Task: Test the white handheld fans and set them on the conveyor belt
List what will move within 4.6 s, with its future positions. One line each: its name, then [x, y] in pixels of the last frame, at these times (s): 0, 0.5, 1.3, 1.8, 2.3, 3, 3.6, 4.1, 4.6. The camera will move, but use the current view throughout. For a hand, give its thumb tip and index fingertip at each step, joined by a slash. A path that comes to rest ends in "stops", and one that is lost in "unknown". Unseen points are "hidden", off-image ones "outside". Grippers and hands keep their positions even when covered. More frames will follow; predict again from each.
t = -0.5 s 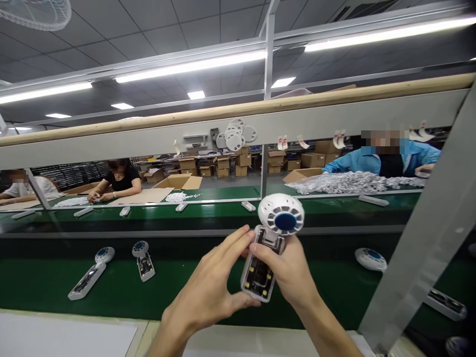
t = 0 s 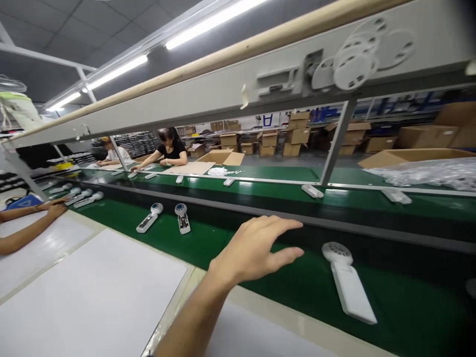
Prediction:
white handheld fan: [326, 265] [287, 259] [299, 258] stops
white handheld fan: [348, 283] [348, 283] [362, 285] [300, 254] [386, 250] hidden hidden [408, 211] [366, 216]
white handheld fan: [182, 218] [182, 218] [182, 218] hidden hidden hidden hidden [307, 213] [284, 215]
left hand: [303, 254]/[303, 226] [286, 235]/[286, 220] [208, 206]/[206, 202] unknown

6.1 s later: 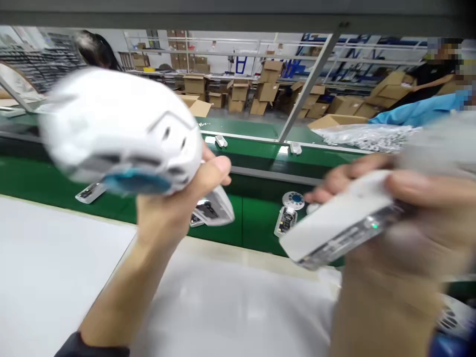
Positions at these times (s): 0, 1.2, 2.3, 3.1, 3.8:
white handheld fan: [372, 203] [65, 190] stops
white handheld fan: [152, 154] [22, 185] stops
white handheld fan: [196, 220] [162, 185] [243, 161] [240, 161] [238, 161]
white handheld fan: [289, 213] [257, 205] [324, 164] [341, 159] [346, 159]
left hand: [231, 156]/[214, 161] [175, 183]/[172, 184] [263, 186]/[245, 136] [267, 188]/[247, 142] [259, 180]/[246, 141]
right hand: [341, 163]/[335, 177] [250, 199]/[253, 202] [312, 179]/[323, 128] [325, 186]/[339, 124] [327, 178]/[332, 128]

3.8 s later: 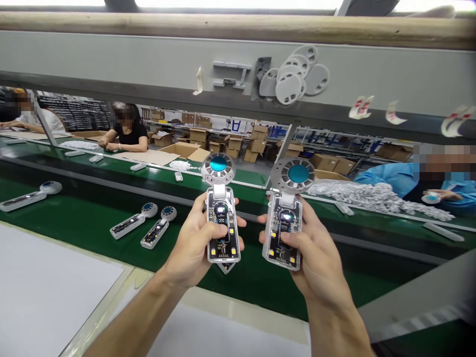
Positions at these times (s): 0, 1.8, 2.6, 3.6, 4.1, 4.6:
white handheld fan: [221, 210] [209, 227] [198, 244] [147, 236] stops
white handheld fan: [289, 215] [303, 243] [281, 228] outside [379, 263] [201, 287]
white handheld fan: [225, 268] [225, 268] [225, 268] [161, 236] hidden [208, 196]
left hand: [231, 225]/[227, 197] [230, 228]/[209, 203] [209, 233]/[206, 220] [151, 217]/[148, 220] [219, 199]/[214, 190] [218, 213]/[199, 180]
right hand: [275, 227]/[281, 194] [277, 220]/[284, 214] [278, 216]/[278, 212] [350, 246]/[323, 197] [303, 215]/[315, 197] [204, 317]/[199, 283]

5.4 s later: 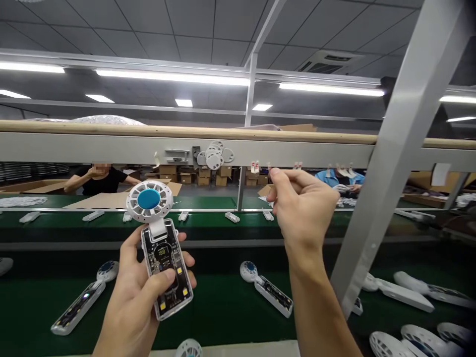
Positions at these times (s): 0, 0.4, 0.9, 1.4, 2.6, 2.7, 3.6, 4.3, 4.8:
white handheld fan: hidden [107, 270] [129, 258] [128, 259] [158, 250] [158, 249] [83, 301] [182, 284] [167, 291]
white handheld fan: [266, 288] [266, 288] [266, 288] [266, 288] [266, 288] [266, 288] [266, 288] [266, 288] [140, 338]
white handheld fan: [396, 292] [396, 292] [396, 292] [396, 292] [396, 292] [396, 292] [227, 290] [233, 243] [257, 244]
left hand: [182, 256]/[153, 226] [166, 259]/[145, 226] [173, 258]/[151, 217] [174, 259]/[150, 216] [184, 261]/[169, 228] [183, 260]/[167, 228] [133, 274]/[119, 277] [190, 274]/[185, 274] [138, 286]/[129, 291]
right hand: [274, 170]/[268, 180] [198, 324]/[203, 339] outside [190, 353]/[180, 328] unknown

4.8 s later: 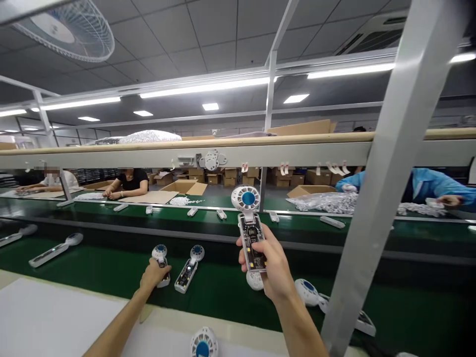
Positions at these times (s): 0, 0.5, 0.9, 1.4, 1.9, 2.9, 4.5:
white handheld fan: [161, 266] [193, 220] [177, 223] [176, 225] [165, 220] [146, 215] [212, 258]
white handheld fan: [250, 229] [251, 227] [232, 226] [220, 229] [225, 228] [231, 230] [248, 257]
left hand: [168, 260]/[162, 262] [203, 230]/[202, 218] [212, 247]/[205, 221] [211, 251]/[207, 222] [211, 249]/[206, 222] [205, 243]/[202, 222] [237, 265]/[227, 250]
right hand: [251, 239]/[246, 225] [248, 238]/[256, 212] [240, 240]/[253, 213] [232, 244]/[244, 215] [236, 246]/[248, 215] [241, 245]/[248, 216] [245, 246]/[253, 237]

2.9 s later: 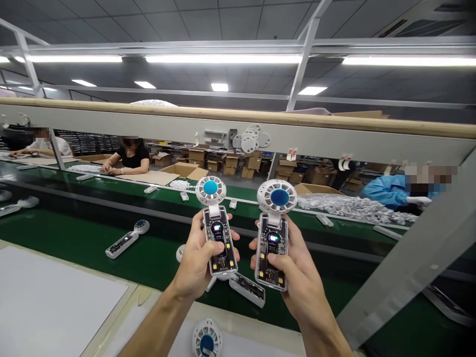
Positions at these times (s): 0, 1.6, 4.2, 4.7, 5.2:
white handheld fan: [216, 227] [234, 264] [130, 281] stops
white handheld fan: [274, 235] [266, 257] [158, 313] stops
white handheld fan: [182, 255] [182, 255] [182, 255] [78, 240] [91, 236]
white handheld fan: [244, 286] [244, 286] [211, 256] [203, 258] [215, 247]
left hand: [226, 241]/[219, 214] [246, 261]/[235, 244] outside [110, 231]/[103, 231] [104, 226]/[108, 224]
right hand: [269, 249]/[274, 214] [256, 242]/[264, 233] [215, 258]/[216, 254] [211, 269]/[213, 254] [209, 255]/[214, 246]

